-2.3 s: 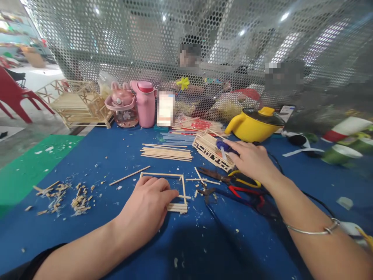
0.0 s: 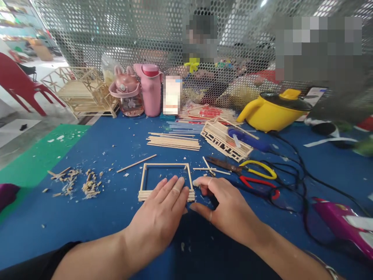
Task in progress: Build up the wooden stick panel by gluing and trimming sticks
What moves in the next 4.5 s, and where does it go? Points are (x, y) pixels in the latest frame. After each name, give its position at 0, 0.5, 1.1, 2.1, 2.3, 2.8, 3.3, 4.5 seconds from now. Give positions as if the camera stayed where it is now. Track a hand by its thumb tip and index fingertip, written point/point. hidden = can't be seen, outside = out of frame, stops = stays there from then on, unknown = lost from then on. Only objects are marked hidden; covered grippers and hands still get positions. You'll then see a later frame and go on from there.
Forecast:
left hand: (182, 206)/(191, 190) (178, 201)/(191, 194) (180, 203)/(190, 193) (193, 237)/(185, 189) (193, 236)/(188, 191) (136, 157)/(136, 151) (195, 224)/(192, 186) (128, 164)/(128, 159)
right hand: (194, 203)/(195, 184) (193, 198)/(195, 192) (192, 203)/(197, 198) (203, 186)/(211, 189) (213, 178)/(229, 195) (196, 183)/(202, 182) (264, 175)/(285, 208) (209, 173)/(208, 163)

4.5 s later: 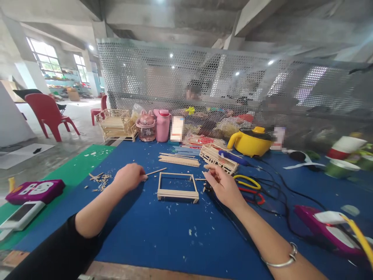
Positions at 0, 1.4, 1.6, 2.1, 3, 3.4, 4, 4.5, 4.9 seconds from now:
thin wooden stick: (152, 173) (175, 190) (176, 190) (178, 191) (177, 189) (177, 189) (177, 189) (177, 189) hidden
thin wooden stick: hidden hidden hidden hidden hidden (179, 164) (185, 179) (183, 185) (180, 187)
left hand: (148, 171)/(147, 168) (164, 183)/(161, 176) (166, 183)/(161, 175) (168, 182)/(161, 176) (159, 164)/(159, 162) (168, 162)/(168, 157) (165, 175)/(167, 182) (157, 175)/(158, 177) (160, 179)/(159, 178)
right hand: (205, 173)/(204, 169) (187, 188)/(184, 194) (192, 184)/(185, 186) (199, 190)/(192, 191) (204, 177)/(199, 174) (211, 173)/(207, 171) (206, 179)/(202, 180) (203, 185)/(201, 189) (200, 188)/(197, 190)

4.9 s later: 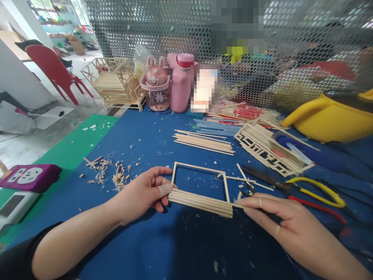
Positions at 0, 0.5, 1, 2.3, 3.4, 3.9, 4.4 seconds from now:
thin wooden stick: (204, 198) (204, 198) (204, 199) (204, 198) (203, 200) (208, 201) (211, 194)
left hand: (174, 182)/(173, 175) (170, 179)/(172, 174) (173, 183)/(172, 174) (173, 183)/(173, 173) (225, 204)/(224, 213) (243, 213)/(240, 218) (220, 200)/(222, 200)
right hand: (240, 207)/(231, 204) (241, 209)/(235, 213) (243, 210)/(237, 217) (236, 209)/(234, 217) (237, 209)/(234, 218) (251, 216)/(243, 215) (300, 228)/(299, 205)

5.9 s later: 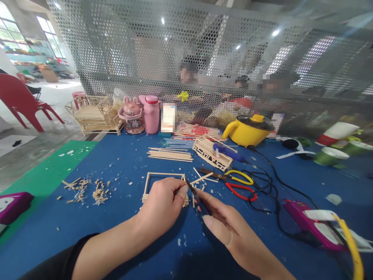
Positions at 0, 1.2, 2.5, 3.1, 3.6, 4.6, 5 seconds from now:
thin wooden stick: (184, 184) (163, 195) (163, 192) (166, 193) (164, 192) (165, 194) hidden
dark blue-handled cutting pliers: (200, 207) (224, 201) hidden (204, 197) stops
left hand: (185, 186)/(189, 197) (176, 193)/(184, 196) (147, 183)/(146, 178) (150, 186)/(146, 179) (145, 184)/(145, 179) (143, 180)/(140, 171) (177, 204)/(183, 192)
right hand: (203, 213)/(192, 186) (218, 201)/(217, 193) (182, 190)/(178, 196) (193, 190)/(186, 191) (188, 191)/(182, 194) (191, 193)/(186, 197) (194, 191)/(187, 193)

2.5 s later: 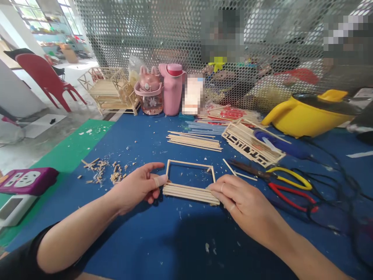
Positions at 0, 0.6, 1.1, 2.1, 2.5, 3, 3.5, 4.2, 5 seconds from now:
left hand: (169, 174)/(166, 167) (174, 178)/(166, 168) (166, 175)/(166, 168) (165, 170)/(160, 158) (207, 205)/(213, 190) (205, 202)/(212, 190) (187, 195)/(200, 166) (166, 192)/(166, 184) (163, 194)/(166, 184)
right hand: (216, 189)/(208, 195) (231, 192)/(220, 190) (223, 191)/(214, 192) (227, 194)/(220, 198) (232, 192)/(222, 193) (250, 179)/(243, 173) (217, 201)/(209, 196) (217, 200)/(210, 199) (219, 201)/(202, 194)

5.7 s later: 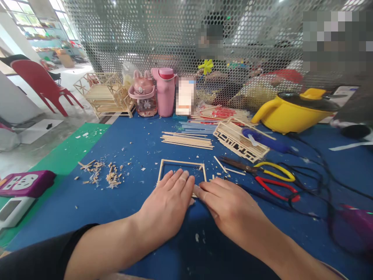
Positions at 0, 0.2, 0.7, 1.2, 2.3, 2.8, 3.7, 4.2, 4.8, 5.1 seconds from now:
red and yellow-handled scissors: (262, 174) (262, 174) (262, 174) (261, 173) (243, 279) (221, 255) (227, 261) (230, 265) (250, 266) (291, 228)
left hand: (188, 195)/(193, 179) (188, 195)/(195, 184) (184, 195)/(196, 185) (181, 195)/(196, 185) (183, 195)/(194, 183) (184, 195)/(194, 183) (185, 195)/(193, 183) (182, 194)/(195, 182) (192, 183)/(205, 177) (192, 172)/(200, 169)
right hand: (207, 195)/(193, 195) (219, 192)/(205, 188) (276, 191)/(265, 179) (270, 178)/(253, 163) (217, 221)/(224, 269) (207, 201)/(213, 250) unknown

